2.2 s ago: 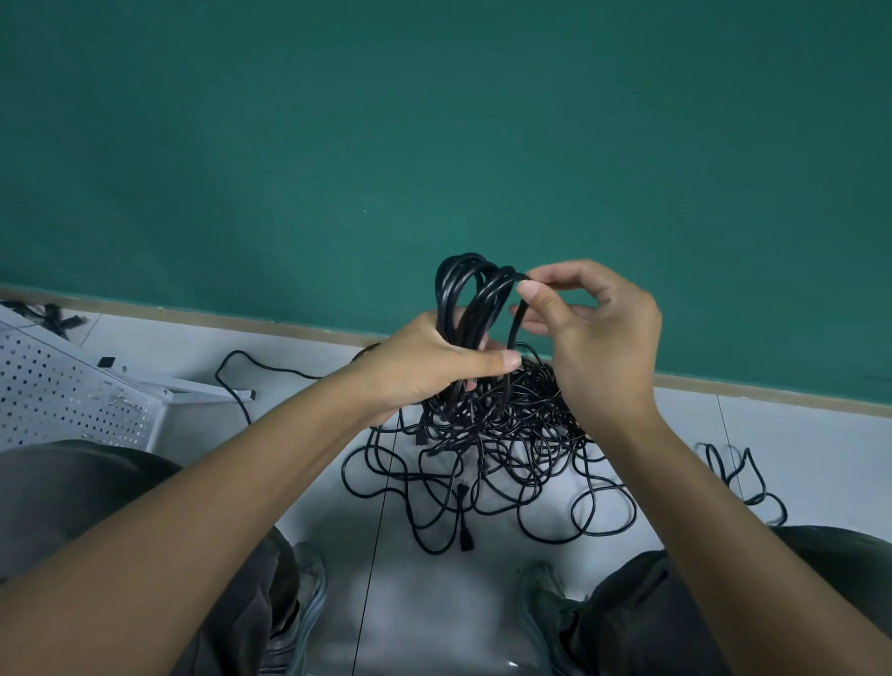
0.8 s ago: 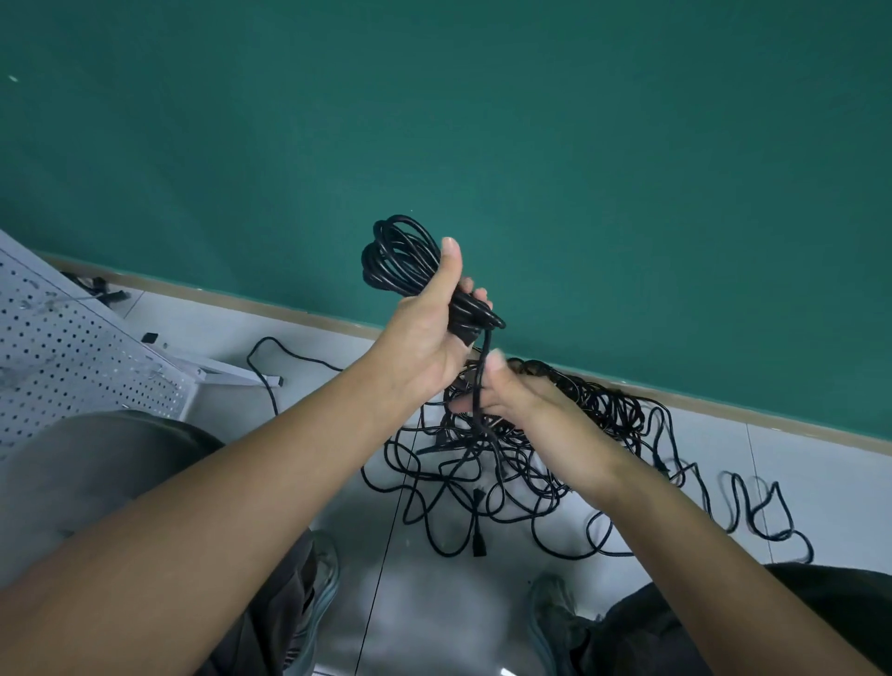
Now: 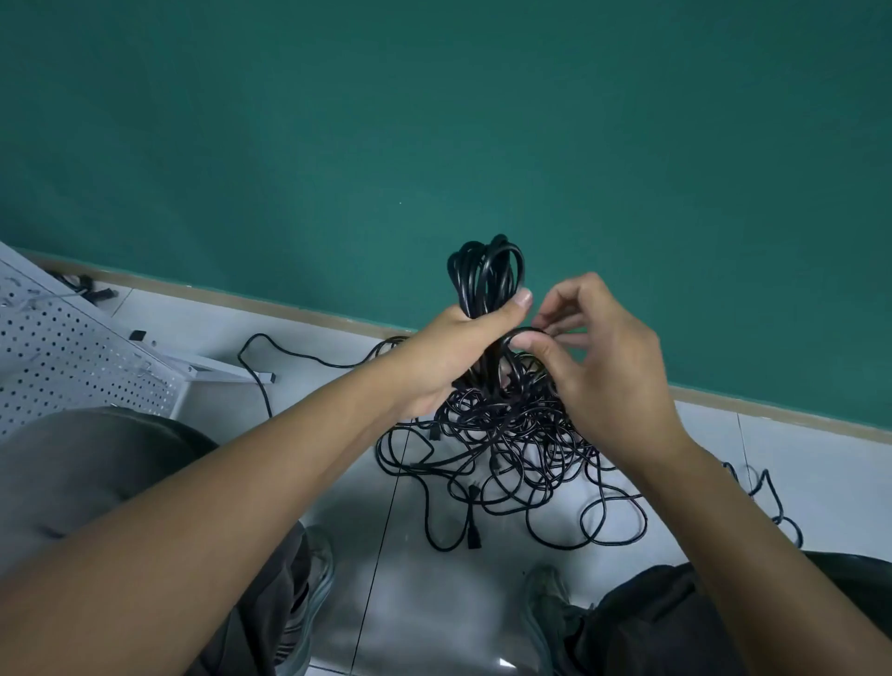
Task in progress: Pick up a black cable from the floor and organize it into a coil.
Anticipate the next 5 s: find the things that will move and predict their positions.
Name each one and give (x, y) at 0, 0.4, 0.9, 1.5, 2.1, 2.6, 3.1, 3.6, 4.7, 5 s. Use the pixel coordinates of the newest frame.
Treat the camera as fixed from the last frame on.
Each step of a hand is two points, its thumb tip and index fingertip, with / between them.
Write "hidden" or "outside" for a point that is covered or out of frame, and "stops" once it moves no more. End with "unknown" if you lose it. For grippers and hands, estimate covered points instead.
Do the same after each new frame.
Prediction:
black power cable: (486, 307) (496, 311) (490, 299) (509, 327) (523, 345) (548, 374) (550, 373) stops
left hand: (532, 295)/(533, 336) (553, 327)/(554, 336) (541, 311)/(541, 331) (548, 363)/(550, 346) (563, 375)/(563, 374) (586, 409)/(596, 419) (589, 404)/(593, 421) (593, 343)/(605, 385) (594, 399)/(593, 412) (603, 391)/(575, 412)
right hand: (514, 339)/(543, 318) (542, 318)/(548, 314) (554, 322)/(559, 322) (567, 289)/(584, 300) (554, 284)/(537, 280) (552, 287)/(516, 276) (544, 274)/(521, 271) (558, 249)/(526, 292) (547, 260)/(525, 301) (551, 254)/(522, 296)

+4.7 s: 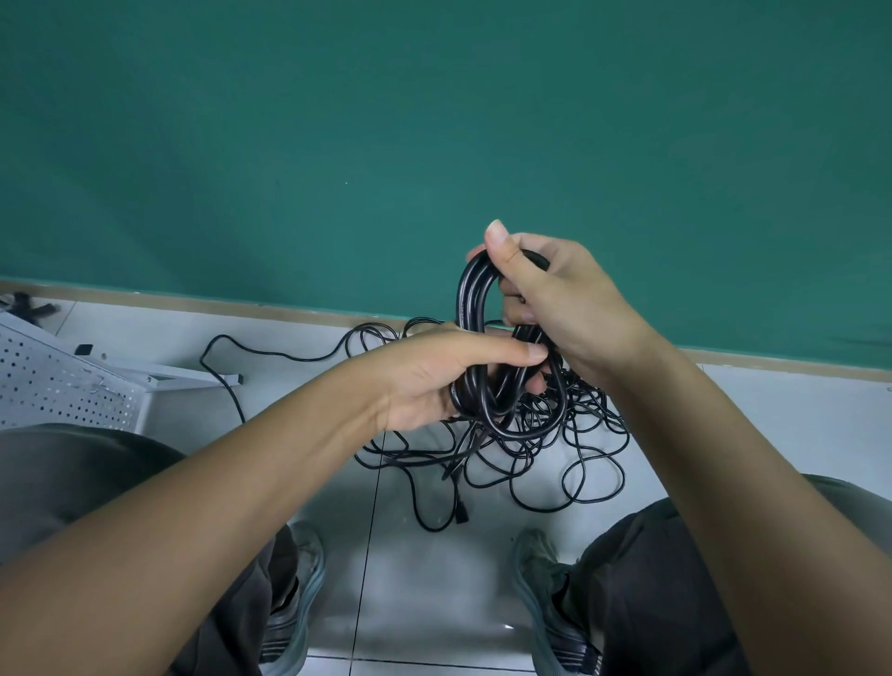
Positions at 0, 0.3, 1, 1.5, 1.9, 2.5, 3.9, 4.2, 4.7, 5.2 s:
black power cable: (505, 339) (502, 334) (497, 320) (409, 250) (403, 254) (404, 256) (464, 292) (513, 361) (503, 346) (495, 328)
left hand: (546, 361)/(547, 374) (555, 353)/(529, 376) (524, 340)/(533, 350) (436, 236)/(455, 251) (442, 232)/(450, 260) (460, 238)/(456, 273) (518, 323)/(523, 336) (537, 401)/(565, 414) (541, 367)/(569, 389) (535, 343)/(532, 357)
right hand: (488, 225)/(474, 271) (492, 219)/(470, 266) (563, 189)/(480, 224) (489, 253)/(414, 272) (444, 303)/(427, 308) (461, 288)/(423, 355) (494, 275)/(506, 236) (584, 178)/(506, 187) (569, 200)/(497, 244) (547, 207)/(495, 232)

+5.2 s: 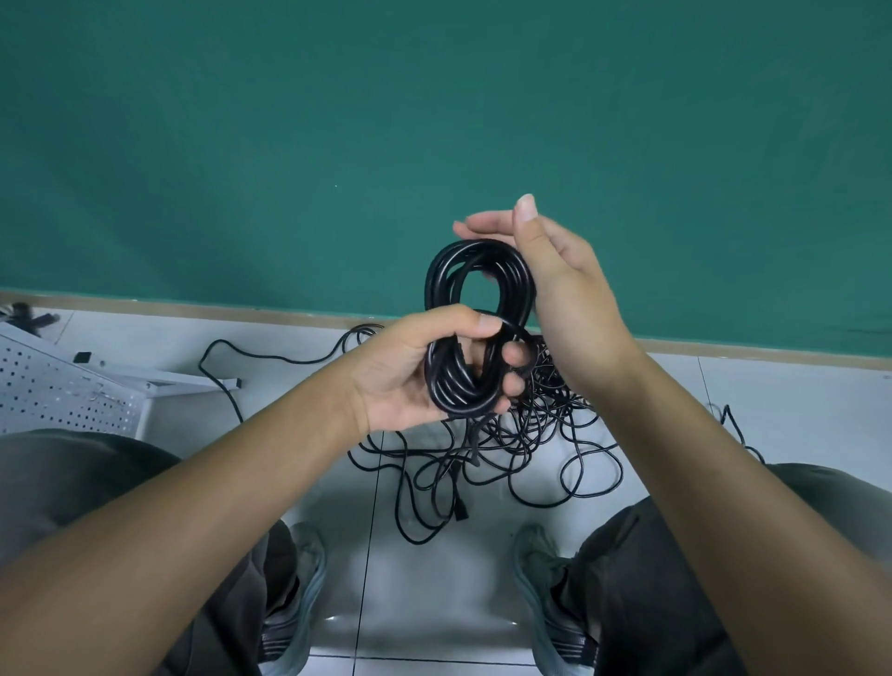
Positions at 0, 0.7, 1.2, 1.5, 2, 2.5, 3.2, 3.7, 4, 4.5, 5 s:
black power cable: (477, 323) (387, 255) (449, 298) (451, 309) (448, 298) (360, 244) (422, 274) (421, 261) (415, 261) (443, 301) (462, 319)
left hand: (513, 336)/(513, 351) (435, 225)/(425, 258) (501, 309)/(493, 324) (505, 320)/(513, 327) (488, 306)/(489, 325) (378, 195)/(396, 236) (476, 250)/(462, 312) (463, 270)/(475, 283) (460, 272)/(462, 287) (494, 319)/(486, 323) (512, 336)/(518, 330)
right hand: (523, 204)/(476, 230) (500, 259)/(477, 270) (496, 257)/(498, 273) (487, 255)/(491, 273) (491, 244)/(500, 252) (445, 280)/(401, 334) (452, 315)/(481, 289) (491, 278)/(492, 279) (498, 285)/(501, 287) (514, 233)/(516, 235) (500, 238)/(496, 240)

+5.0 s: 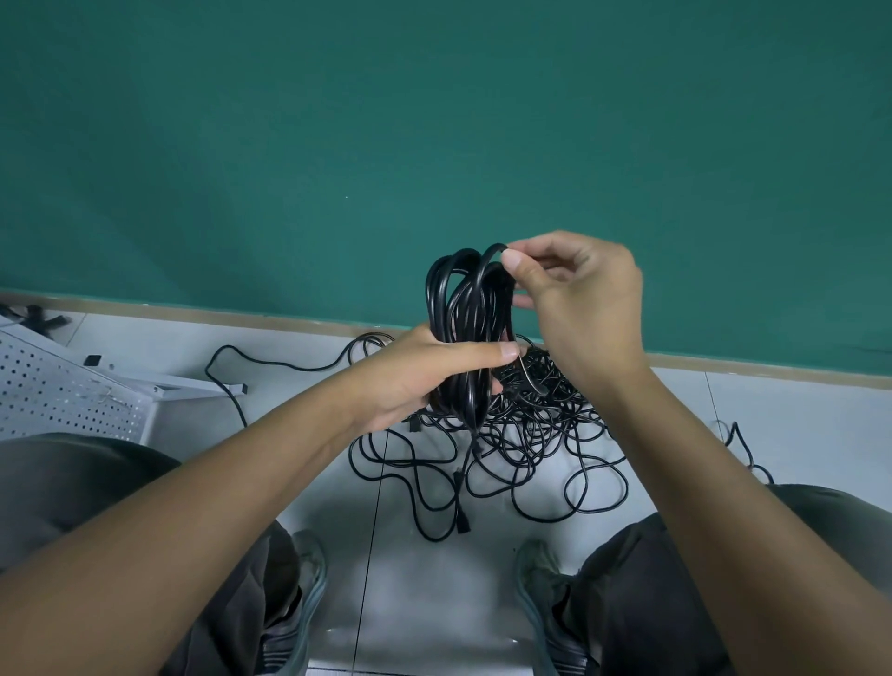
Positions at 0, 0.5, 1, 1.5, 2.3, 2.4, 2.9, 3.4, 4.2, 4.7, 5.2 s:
black power cable: (468, 332) (475, 337) (438, 289) (354, 256) (441, 297) (443, 298) (415, 262) (431, 293) (467, 338) (377, 252) (356, 248)
left hand: (518, 350)/(524, 344) (517, 352)/(530, 357) (476, 271)/(492, 297) (385, 216)/(394, 255) (475, 273)/(494, 335) (484, 293)/(503, 337) (441, 273)/(468, 272) (483, 319)/(480, 317) (505, 369)/(510, 363) (412, 224)/(417, 249) (408, 227)/(405, 251)
right hand: (508, 252)/(504, 255) (490, 248)/(503, 273) (495, 258)/(458, 306) (441, 305)/(413, 357) (450, 323)/(492, 306) (455, 319)/(494, 308) (488, 314)/(487, 314) (527, 252)/(530, 262) (510, 271)/(510, 286) (469, 286)/(423, 312) (429, 376)/(455, 385)

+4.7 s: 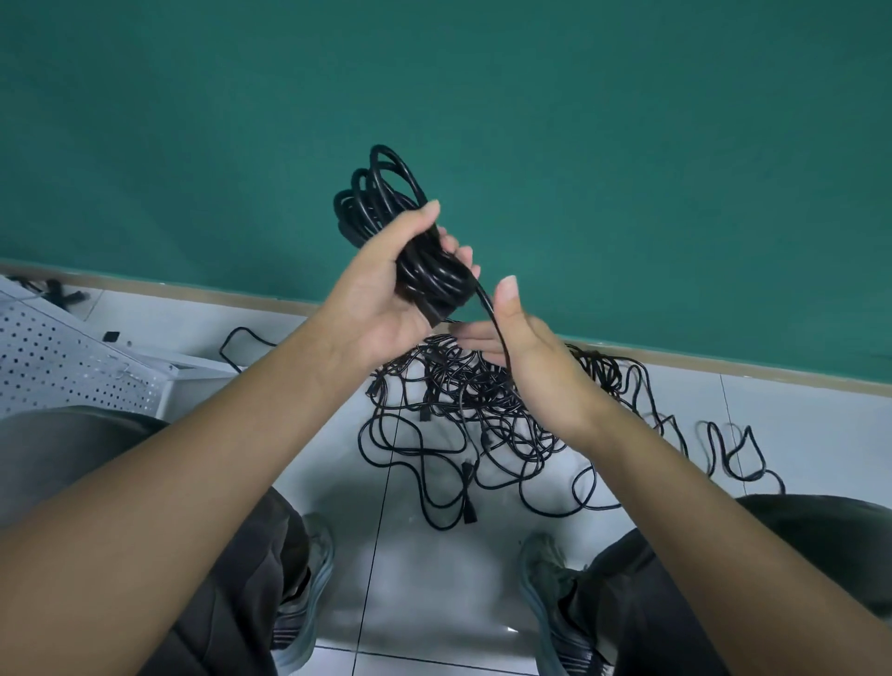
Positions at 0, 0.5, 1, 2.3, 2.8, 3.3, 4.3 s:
black power cable: (407, 237) (385, 232) (455, 276) (471, 285) (486, 308) (490, 307) (372, 231)
left hand: (444, 210)/(448, 236) (439, 213)/(431, 238) (506, 264)/(504, 296) (527, 300)/(514, 315) (528, 328)/(533, 337) (526, 320)/(541, 345) (431, 213)/(420, 244)
right hand: (503, 275)/(449, 300) (454, 366)/(480, 375) (492, 312)/(506, 302) (558, 245)/(557, 259) (553, 242)/(560, 260) (535, 255)/(542, 269) (444, 369)/(429, 363)

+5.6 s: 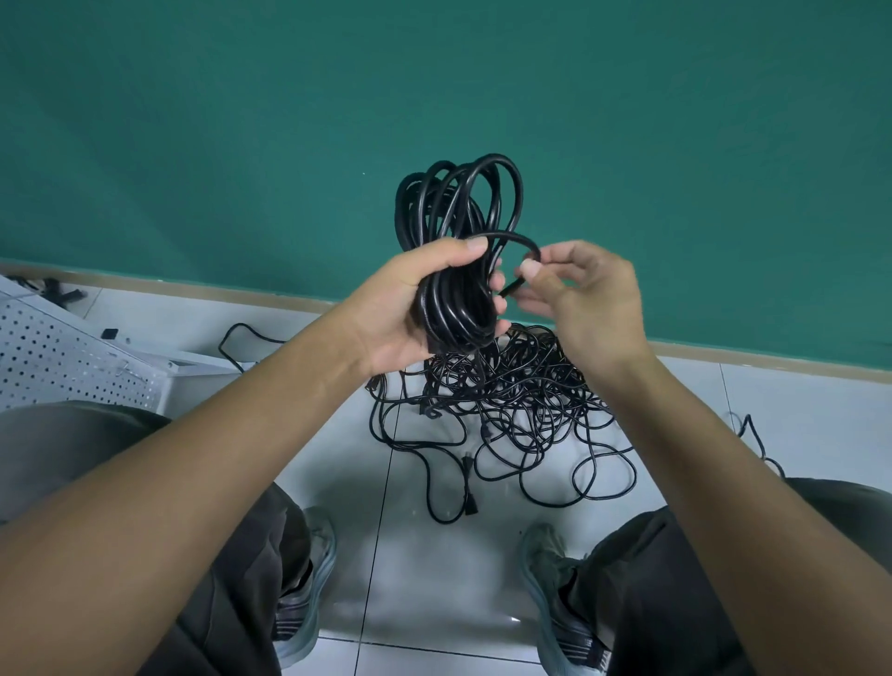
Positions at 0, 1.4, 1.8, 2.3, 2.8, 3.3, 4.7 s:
black power cable: (453, 251) (388, 241) (386, 239) (436, 272) (469, 269) (457, 263) (474, 283)
left hand: (493, 257)/(502, 274) (432, 209)/(424, 239) (446, 218)/(429, 249) (492, 283)/(478, 303) (508, 284)/(518, 298) (502, 273)/(507, 283) (514, 276)/(526, 297)
right hand: (528, 265)/(532, 266) (468, 278)/(436, 339) (455, 371)/(440, 369) (476, 311)/(506, 284) (514, 274)/(523, 266) (550, 260)/(547, 258) (533, 242)/(517, 262)

